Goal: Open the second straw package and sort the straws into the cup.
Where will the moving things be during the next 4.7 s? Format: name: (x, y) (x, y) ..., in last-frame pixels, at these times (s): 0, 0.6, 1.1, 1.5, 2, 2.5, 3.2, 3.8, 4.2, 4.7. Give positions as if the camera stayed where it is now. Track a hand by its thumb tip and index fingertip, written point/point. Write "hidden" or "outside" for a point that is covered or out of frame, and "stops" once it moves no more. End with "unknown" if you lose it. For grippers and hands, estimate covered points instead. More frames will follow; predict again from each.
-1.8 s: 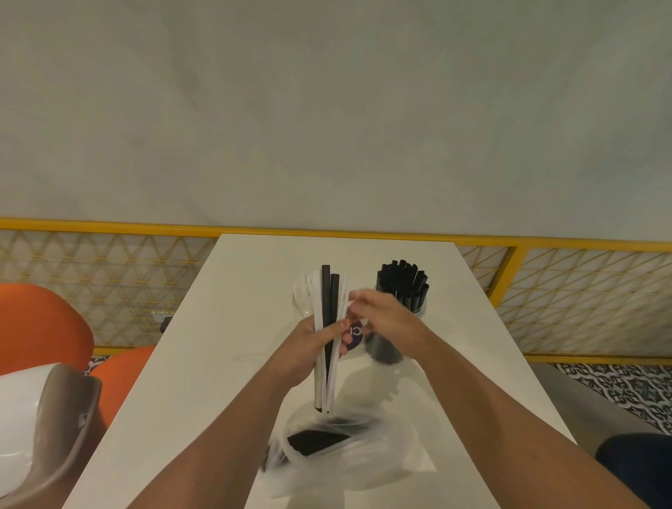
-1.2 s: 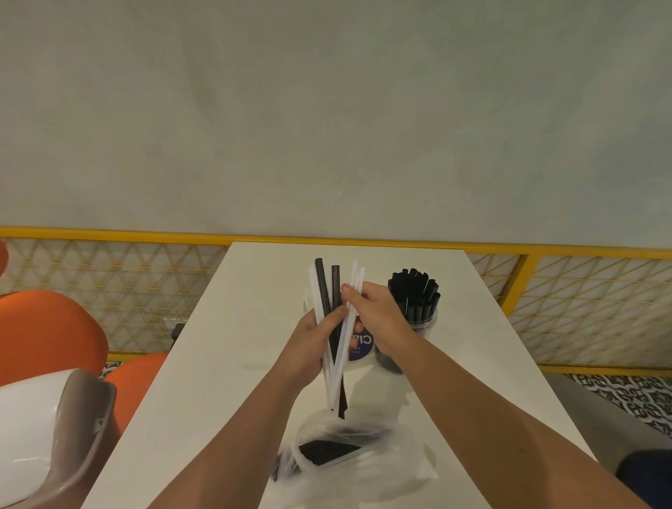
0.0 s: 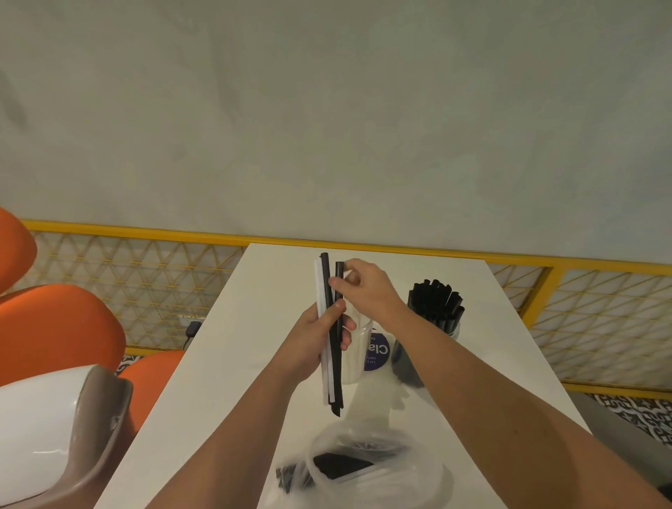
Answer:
bundle of black and white straws: (331, 333) (350, 332) (358, 326) (350, 328) (353, 328) (350, 325) (337, 324) (339, 307) (324, 322) (300, 327)
left hand: (343, 299)/(349, 311) (358, 298)/(374, 305) (384, 304)/(380, 324) (380, 307)/(374, 319) (373, 298)/(380, 310) (370, 296)/(376, 306) (349, 294)/(357, 305) (356, 302)/(342, 297) (345, 317)/(333, 313) (317, 313)/(309, 311)
right hand: (331, 274)/(334, 274) (358, 267)/(357, 275) (375, 253)/(372, 266) (486, 205)/(475, 208) (464, 235)/(466, 224) (413, 290)/(431, 263) (364, 252)/(356, 260) (337, 273)/(343, 277) (372, 234)/(368, 234) (363, 246)/(356, 251)

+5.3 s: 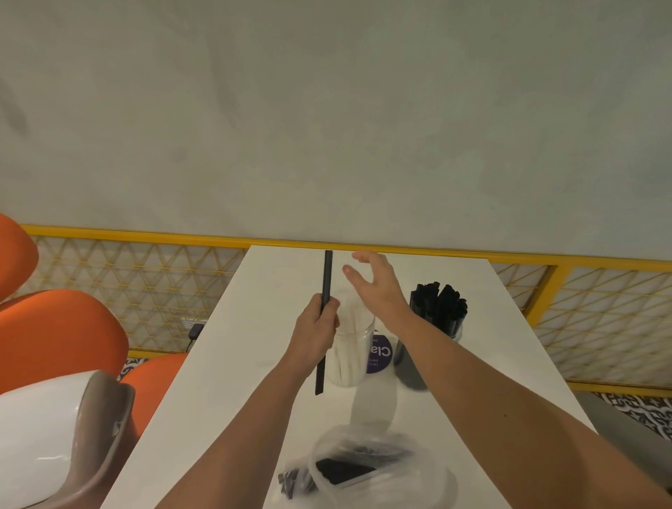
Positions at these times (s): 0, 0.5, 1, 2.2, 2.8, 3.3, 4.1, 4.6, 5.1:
clear plastic straw packaging: (368, 467) (368, 467) (368, 467) (366, 469) (375, 458) (388, 436) (398, 443) (403, 462) (403, 462)
bundle of black and white straws: (324, 322) (421, 274) hidden hidden hidden hidden hidden hidden hidden
bundle of black and white straws: (341, 469) (341, 469) (341, 469) (336, 466) (339, 457) (347, 401) (323, 372) (352, 382) (348, 375)
left hand: (334, 297)/(341, 307) (398, 308)/(399, 295) (407, 322)/(405, 305) (362, 487)/(349, 426) (347, 462)/(346, 445) (350, 421)/(346, 414) (340, 350)/(342, 353) (373, 365)/(380, 371) (361, 356)/(375, 353)
right hand: (346, 264)/(351, 253) (421, 234)/(419, 214) (453, 281)/(442, 276) (396, 448)/(390, 434) (403, 421)/(398, 420) (415, 408)/(407, 406) (436, 402)/(443, 391) (353, 339)/(355, 353) (367, 324)/(361, 329)

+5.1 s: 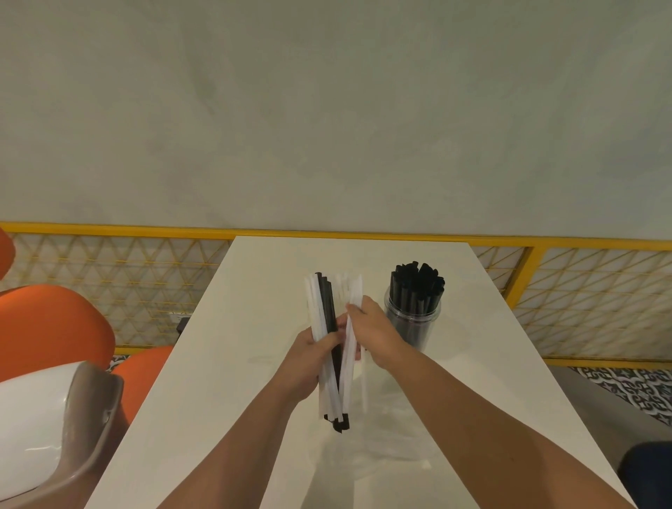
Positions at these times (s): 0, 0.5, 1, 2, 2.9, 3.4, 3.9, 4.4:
bundle of black and white straws: (332, 349) (302, 334) (297, 327) (321, 323) (336, 310) (338, 310) (335, 310) (325, 309)
left hand: (344, 333)/(357, 329) (315, 316)/(320, 318) (310, 311)/(314, 312) (331, 296)/(342, 300) (355, 290)/(367, 295) (356, 290)/(368, 297) (355, 289)/(353, 306) (359, 300)/(340, 292)
right hand: (349, 303)/(344, 308) (369, 245)/(362, 244) (347, 261)/(343, 263) (311, 274)/(315, 276) (445, 216)/(436, 220) (407, 272)/(417, 239) (355, 254)/(356, 252) (334, 264)/(336, 266)

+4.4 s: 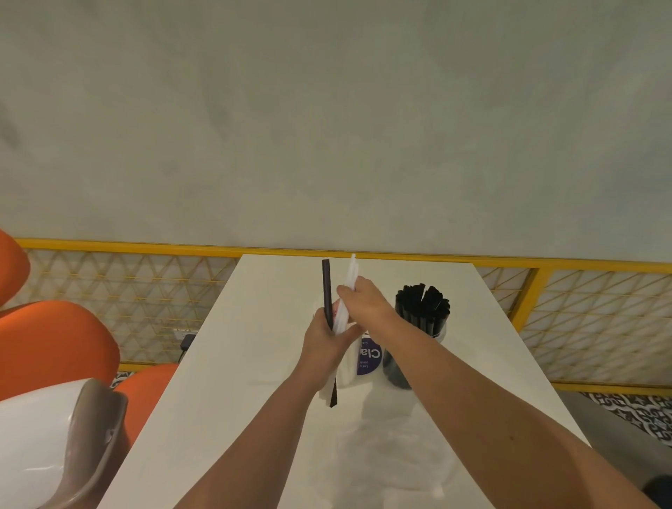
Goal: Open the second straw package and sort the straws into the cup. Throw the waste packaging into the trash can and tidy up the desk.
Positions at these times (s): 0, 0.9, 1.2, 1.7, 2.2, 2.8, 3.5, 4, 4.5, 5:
clear plastic straw packaging: (394, 460) (394, 460) (394, 460) (394, 460) (394, 460) (394, 460) (394, 460) (389, 448) (380, 426) (265, 376)
bundle of black and white straws: (331, 331) (304, 329) (303, 328) (302, 327) (325, 284) (443, 276) hidden hidden hidden hidden
left hand: (365, 321)/(346, 313) (318, 304)/(319, 305) (318, 304)/(322, 311) (315, 303)/(317, 302) (330, 289)/(334, 299) (409, 323)/(395, 303) (410, 334)/(393, 305) (372, 412)/(367, 388) (379, 421)/(368, 412) (263, 374)/(277, 371)
right hand: (341, 285)/(342, 287) (360, 242)/(354, 245) (351, 239)/(345, 244) (333, 283)/(336, 255) (323, 261)/(321, 252) (443, 241)/(457, 214) (429, 305)/(423, 286) (394, 459)/(383, 397) (402, 404)/(385, 394) (263, 414)/(250, 402)

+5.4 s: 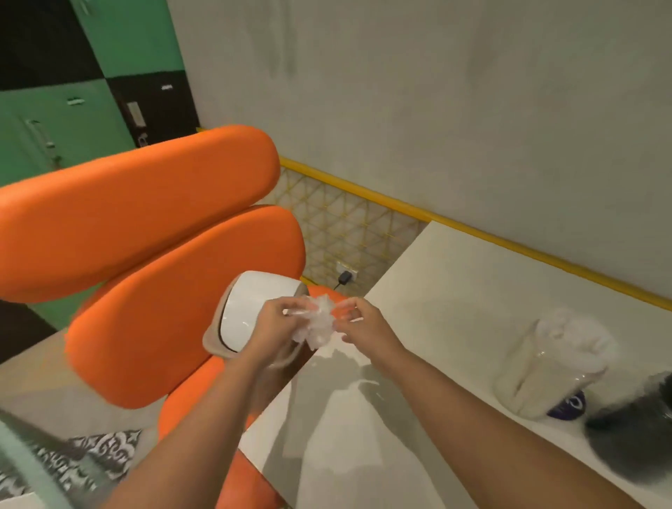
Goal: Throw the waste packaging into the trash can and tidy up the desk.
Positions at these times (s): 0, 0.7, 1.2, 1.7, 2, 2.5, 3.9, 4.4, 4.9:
clear jar of white straws: (553, 364) (553, 364) (553, 364) (553, 364) (552, 352) (546, 273) (535, 280) stops
clear jar of black straws: (635, 432) (635, 432) (635, 432) (635, 432) (635, 432) (635, 432) (664, 425) outside (666, 351)
white swing lid of trash can: (252, 304) (265, 282) (264, 309) (264, 309) (264, 309) hidden hidden hidden hidden
left hand: (308, 321)/(316, 312) (264, 331)/(268, 325) (426, 303)/(415, 275) (566, 383)/(537, 312) (555, 371)/(546, 316) (550, 292)/(530, 254) outside/(656, 356) outside outside
right hand: (332, 324)/(332, 311) (340, 327)/(337, 315) (465, 297)/(486, 254) (556, 350)/(664, 329) (550, 360)/(562, 335) (551, 282)/(550, 265) outside outside outside

